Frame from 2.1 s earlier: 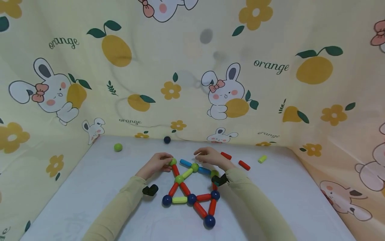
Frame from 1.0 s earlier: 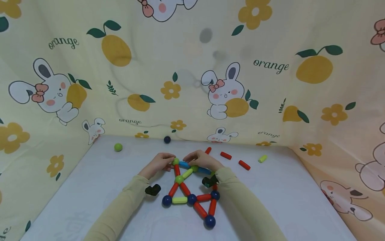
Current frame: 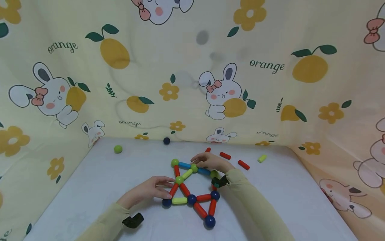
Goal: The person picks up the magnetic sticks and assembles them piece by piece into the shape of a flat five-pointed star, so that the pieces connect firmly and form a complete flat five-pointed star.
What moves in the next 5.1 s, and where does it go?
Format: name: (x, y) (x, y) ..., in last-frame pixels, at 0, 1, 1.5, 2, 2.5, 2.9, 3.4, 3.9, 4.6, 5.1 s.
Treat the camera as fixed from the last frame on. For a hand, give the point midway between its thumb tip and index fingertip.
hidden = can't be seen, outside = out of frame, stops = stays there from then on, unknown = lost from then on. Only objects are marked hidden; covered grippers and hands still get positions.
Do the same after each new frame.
green magnetic ball: (175, 163) (190, 158) stops
red magnetic stick: (244, 165) (244, 165) (244, 165) (243, 165) (242, 161) (228, 163) (213, 171) stops
left hand: (177, 187) (167, 174) stops
right hand: (198, 163) (207, 169) (238, 160) (249, 162) (244, 162) (230, 164) (215, 171) (217, 166) (230, 155) (228, 156)

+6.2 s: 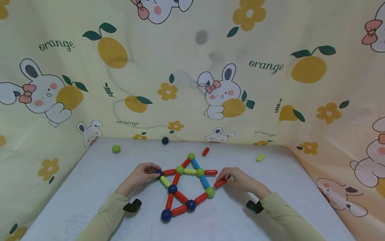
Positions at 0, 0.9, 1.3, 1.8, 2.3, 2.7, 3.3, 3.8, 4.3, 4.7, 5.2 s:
magnetic stick-and-ball star frame: (188, 187) (188, 187) (189, 188) (191, 187) (190, 185) (192, 184) (193, 185) (196, 186) (201, 189) stops
green magnetic ball: (191, 157) (191, 157) (191, 157) (187, 157) (168, 164) (165, 168) (166, 168) (163, 182) (170, 199) stops
red magnetic stick: (211, 172) (211, 172) (211, 172) (209, 169) (193, 160) (190, 160) (190, 161) (183, 164) (180, 172) stops
red magnetic stick: (220, 183) (217, 184) (217, 184) (217, 179) (205, 162) (202, 162) (202, 161) (194, 160) (189, 164) stops
left hand: (164, 171) (163, 170) (163, 168) (164, 172) (173, 187) (175, 183) (167, 160) (165, 171) (169, 183) (166, 149) (169, 139)
right hand: (223, 182) (224, 177) (220, 195) (217, 192) (215, 173) (215, 179) (215, 186) (219, 178) (220, 174) stops

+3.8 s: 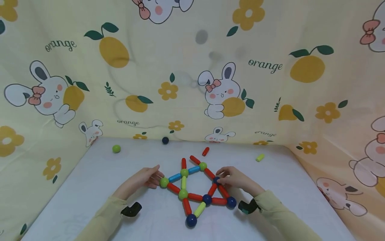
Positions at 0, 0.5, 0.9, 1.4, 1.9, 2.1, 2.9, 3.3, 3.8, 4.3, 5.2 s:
green magnetic ball: (164, 182) (171, 199) stops
red magnetic stick: (183, 163) (181, 172) stops
navy blue magnetic ball: (165, 141) (165, 141) (165, 141) (165, 140) (166, 143) (167, 146) (180, 159) (180, 162) stops
left hand: (166, 171) (170, 183) (166, 149) (169, 139) (173, 143) (173, 146) (185, 156) (184, 160) (184, 162) (182, 163) (179, 192)

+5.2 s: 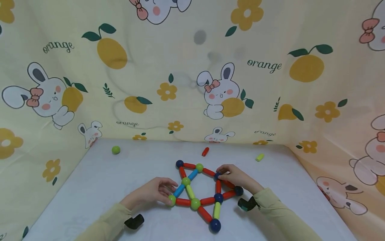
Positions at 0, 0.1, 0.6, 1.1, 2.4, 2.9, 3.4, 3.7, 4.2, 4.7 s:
magnetic stick-and-ball star frame: (202, 188) (202, 188) (194, 185) (188, 184) stops
green magnetic ball: (171, 200) (172, 200) (161, 180) (157, 173) stops
red magnetic stick: (182, 173) (182, 173) (183, 164) stops
red magnetic stick: (205, 152) (205, 152) (205, 152) (205, 152) (206, 158) (208, 169) stops
navy blue magnetic ball: (179, 164) (179, 164) (186, 156) stops
left hand: (179, 193) (179, 193) (166, 175) (161, 168) stops
right hand: (220, 174) (220, 174) (216, 182) (216, 166) (209, 158) (211, 168) (234, 161) (255, 156) (264, 155) (258, 162)

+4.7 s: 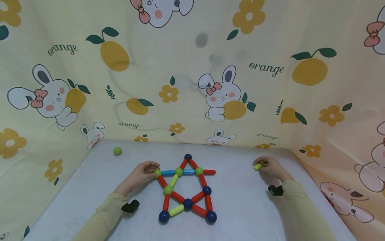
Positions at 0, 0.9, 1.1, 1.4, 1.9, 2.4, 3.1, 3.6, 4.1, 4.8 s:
green magnetic ball: (158, 173) (158, 173) (158, 174) (158, 174) (158, 173) (158, 174) (156, 176) (160, 200) (175, 218) (188, 223)
red magnetic stick: (183, 164) (183, 164) (183, 164) (183, 164) (183, 164) (183, 164) (182, 164) (176, 164) (167, 175) (169, 181)
red magnetic stick: (193, 164) (193, 164) (193, 164) (193, 164) (193, 164) (193, 164) (191, 163) (170, 172) (165, 185) (169, 192)
red magnetic stick: (209, 173) (209, 173) (209, 173) (209, 173) (209, 173) (209, 173) (207, 170) (192, 159) (177, 162) (175, 166)
lime green magnetic stick: (258, 166) (225, 182) (219, 183) (215, 184) (215, 184) (214, 185) (214, 182) (204, 163) (189, 161) (188, 163)
navy blue magnetic ball: (188, 157) (188, 157) (188, 157) (188, 157) (188, 157) (188, 157) (185, 157) (167, 163) (156, 180) (159, 189)
left hand: (162, 170) (162, 169) (162, 169) (162, 169) (162, 170) (162, 167) (163, 167) (166, 180) (174, 192) (182, 199)
right hand: (260, 166) (227, 181) (221, 183) (216, 184) (216, 184) (221, 183) (217, 209) (228, 181) (221, 167) (224, 195)

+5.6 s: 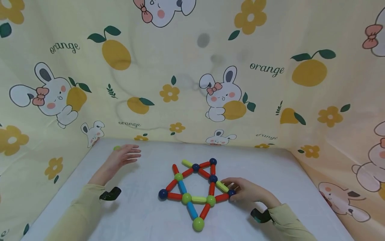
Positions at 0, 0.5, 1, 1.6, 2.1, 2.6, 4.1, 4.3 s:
red magnetic stick: (174, 196) (174, 196) (174, 196) (174, 196) (174, 196) (174, 196) (175, 200) (175, 204)
navy blue magnetic ball: (163, 194) (163, 194) (163, 194) (163, 194) (163, 194) (163, 194) (162, 198) (162, 203)
green magnetic ball: (117, 149) (117, 149) (118, 150) (123, 153) (156, 154) (170, 159) (176, 161) (173, 162)
left hand: (140, 146) (115, 133) (115, 137) (130, 150) (160, 151) (173, 154) (181, 156) (179, 158)

